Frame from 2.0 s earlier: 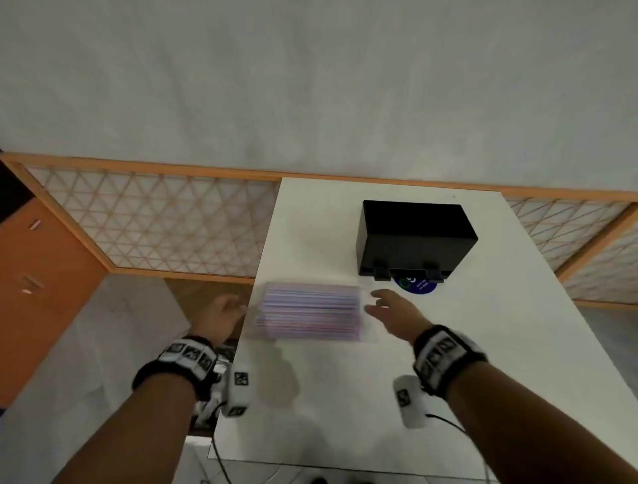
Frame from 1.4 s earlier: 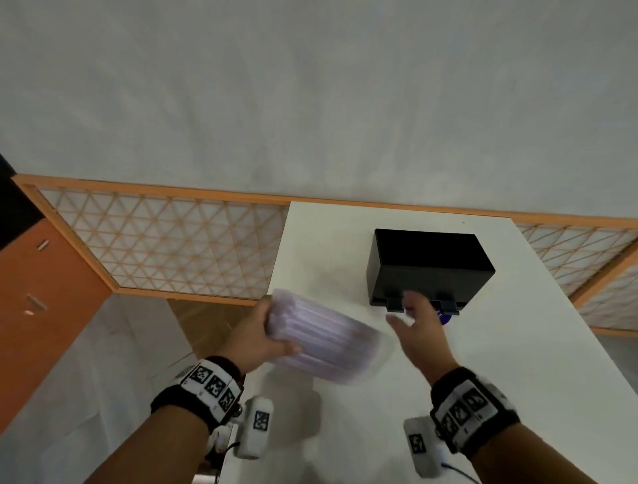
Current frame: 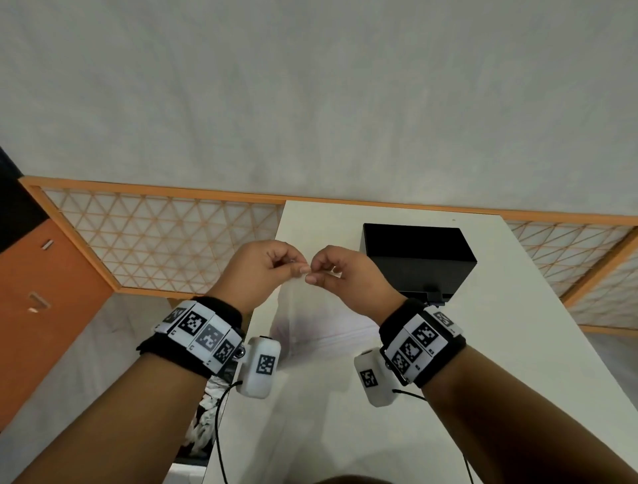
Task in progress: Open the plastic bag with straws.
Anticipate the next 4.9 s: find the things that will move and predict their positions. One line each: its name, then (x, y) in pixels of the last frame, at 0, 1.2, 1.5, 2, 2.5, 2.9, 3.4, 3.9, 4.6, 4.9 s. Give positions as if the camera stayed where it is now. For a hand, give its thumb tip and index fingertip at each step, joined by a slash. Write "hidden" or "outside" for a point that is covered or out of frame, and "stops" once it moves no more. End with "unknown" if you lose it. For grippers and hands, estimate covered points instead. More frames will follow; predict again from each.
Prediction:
clear plastic bag: (321, 319) (321, 308) (332, 308) (325, 311) (334, 305) (341, 307) (327, 306) (330, 314) (332, 307) (327, 305)
bunch of pink and purple straws: (321, 341) (317, 332) (328, 325) (325, 328) (332, 329) (338, 323) (322, 319) (328, 326) (332, 314) (324, 315)
left hand: (308, 266)/(308, 266) (258, 278)/(259, 273) (282, 274)/(281, 273) (299, 264)/(300, 266) (273, 262)/(273, 267) (278, 282)/(270, 278) (262, 273)/(267, 273) (286, 300)/(282, 286) (278, 274)/(280, 287) (270, 280)/(271, 275)
right hand: (305, 278)/(312, 274) (394, 279)/(404, 285) (377, 288)/(378, 278) (310, 274)/(315, 276) (401, 264)/(430, 292) (402, 272)/(423, 282) (394, 291)/(394, 289) (380, 287)/(381, 284) (379, 291)/(382, 289) (374, 302)/(395, 303)

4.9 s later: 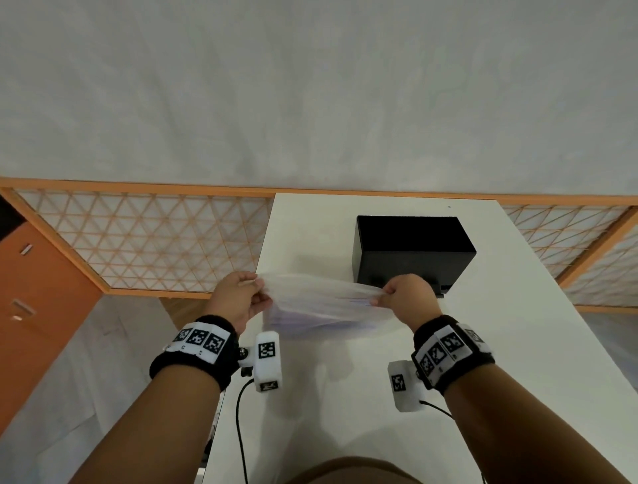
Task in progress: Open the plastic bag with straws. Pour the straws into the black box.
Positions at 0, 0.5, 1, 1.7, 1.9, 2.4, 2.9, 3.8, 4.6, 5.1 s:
clear plastic bag: (321, 305) (318, 306) (324, 304) (311, 321) (312, 307) (314, 318) (331, 308) (332, 311) (371, 224) (406, 248)
bunch of pink and purple straws: (319, 315) (318, 311) (324, 305) (310, 331) (312, 308) (314, 325) (332, 308) (331, 313) (367, 224) (405, 245)
open black box: (413, 252) (413, 252) (413, 252) (413, 252) (413, 252) (413, 252) (413, 252) (436, 245) (396, 311) (400, 326)
left hand: (260, 282)/(260, 277) (275, 297)/(257, 290) (269, 288)/(256, 287) (238, 300)/(244, 298) (246, 298)/(253, 295) (257, 303)/(268, 296) (291, 312)/(296, 307) (273, 323)/(289, 298) (306, 237)/(327, 216) (354, 282)/(380, 277)
right hand: (370, 300)/(393, 301) (374, 284)/(371, 285) (372, 291)/(372, 286) (366, 297)/(381, 291) (377, 296)/(380, 297) (378, 295)/(359, 284) (390, 296)/(382, 296) (394, 278)/(382, 271) (416, 282)/(406, 275) (449, 237)/(450, 236)

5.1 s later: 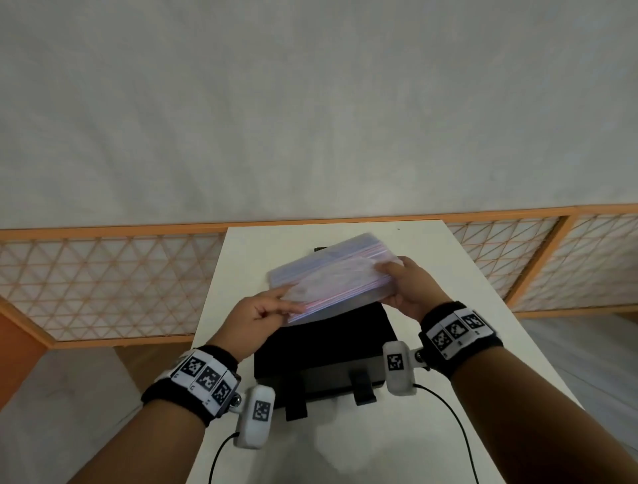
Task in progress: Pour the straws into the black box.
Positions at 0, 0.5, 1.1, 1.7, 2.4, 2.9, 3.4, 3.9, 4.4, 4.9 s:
bunch of pink and purple straws: (332, 276) (323, 267) (324, 276) (332, 276) (336, 273) (334, 282) (332, 286) stops
left hand: (283, 320)/(305, 313) (297, 316)/(294, 293) (297, 321)/(284, 291) (307, 318)/(288, 286) (310, 304)/(290, 277) (301, 303)/(292, 282) (296, 293)/(286, 276) (301, 317)/(276, 294) (299, 311)/(296, 294) (300, 308)/(290, 290)
right hand: (376, 264)/(378, 264) (380, 271)/(386, 261) (371, 283)/(378, 258) (365, 282)/(374, 257) (367, 274)/(369, 252) (362, 265)/(367, 240) (359, 259)/(361, 240) (358, 262)/(362, 244) (355, 257)/(363, 239) (355, 267)/(360, 246)

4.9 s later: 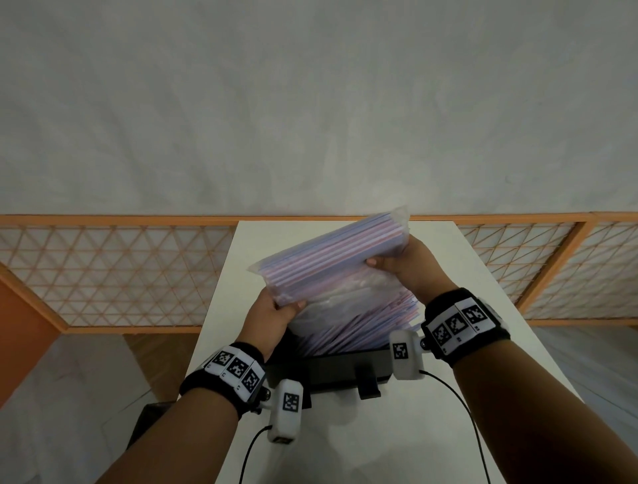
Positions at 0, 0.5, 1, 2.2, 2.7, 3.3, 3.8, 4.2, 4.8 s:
clear plastic bag: (335, 272) (331, 282) (336, 285) (334, 286) (334, 287) (336, 285) (334, 287) (335, 288) (339, 282)
bunch of pink and purple straws: (339, 281) (337, 289) (340, 298) (337, 304) (337, 306) (340, 306) (340, 307) (342, 309) (347, 304)
left hand: (308, 298)/(299, 281) (296, 288)/(287, 276) (273, 279)/(283, 281) (253, 275)/(267, 276) (265, 281)/(272, 277) (257, 278)/(267, 278) (256, 281)/(259, 285) (270, 283)/(276, 281) (283, 288)/(285, 285)
right hand: (365, 260)/(371, 239) (361, 248)/(362, 235) (387, 232)/(387, 235) (389, 219)/(396, 238) (370, 226)/(394, 199) (380, 240)/(377, 241) (387, 234)/(386, 248) (387, 234)/(386, 246) (385, 231)/(381, 243)

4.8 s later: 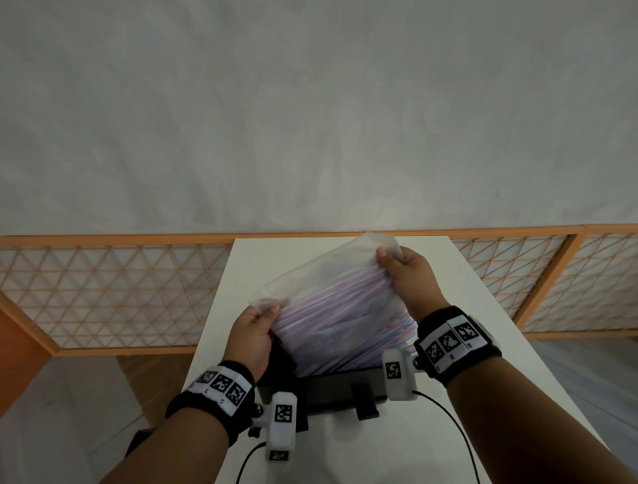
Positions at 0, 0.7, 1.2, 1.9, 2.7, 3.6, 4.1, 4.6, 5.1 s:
clear plastic bag: (334, 299) (339, 295) (336, 295) (338, 294) (336, 292) (333, 283) (335, 285) (322, 277) (273, 249)
bunch of pink and purple straws: (342, 321) (346, 323) (344, 324) (346, 328) (343, 334) (345, 342) stops
left hand: (278, 307)/(280, 304) (287, 308)/(288, 304) (294, 316)/(284, 297) (281, 313)/(285, 303) (269, 298)/(291, 305) (282, 311)/(284, 308) (286, 312)/(283, 309) (274, 308)/(279, 303) (252, 311)/(253, 299)
right hand: (378, 248)/(374, 260) (382, 260)/(383, 258) (378, 254)/(382, 263) (377, 259)/(380, 271) (382, 256)/(388, 267) (393, 250)/(391, 257) (383, 260)/(387, 258) (372, 260)/(372, 236) (388, 256)/(391, 235)

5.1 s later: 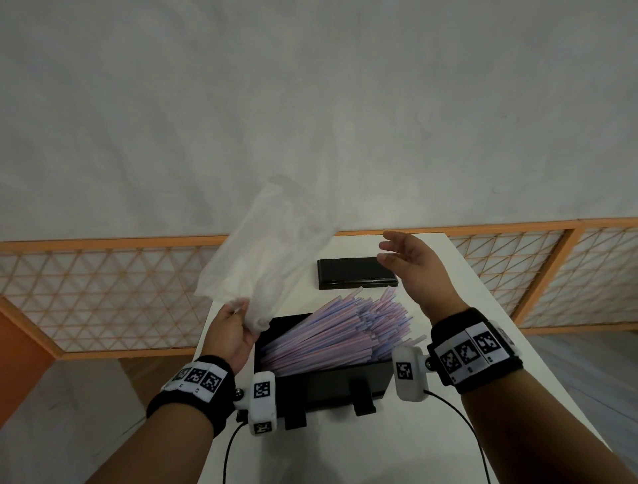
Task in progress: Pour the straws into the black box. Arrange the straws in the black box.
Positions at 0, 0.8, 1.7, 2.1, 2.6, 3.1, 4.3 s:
bunch of pink and purple straws: (339, 334) (339, 334) (351, 323) (356, 320) (357, 327) (356, 325) (352, 325)
left hand: (249, 310)/(250, 299) (238, 331)/(229, 342) (316, 343)/(305, 310) (316, 345)/(304, 317) (315, 350)/(303, 323) (316, 339)/(307, 308) (321, 334)/(312, 309)
right hand: (380, 254)/(384, 233) (374, 270)/(370, 266) (304, 391)/(314, 383) (303, 398)/(317, 390) (307, 398)/(319, 396) (310, 390)/(322, 390) (372, 329)/(398, 302)

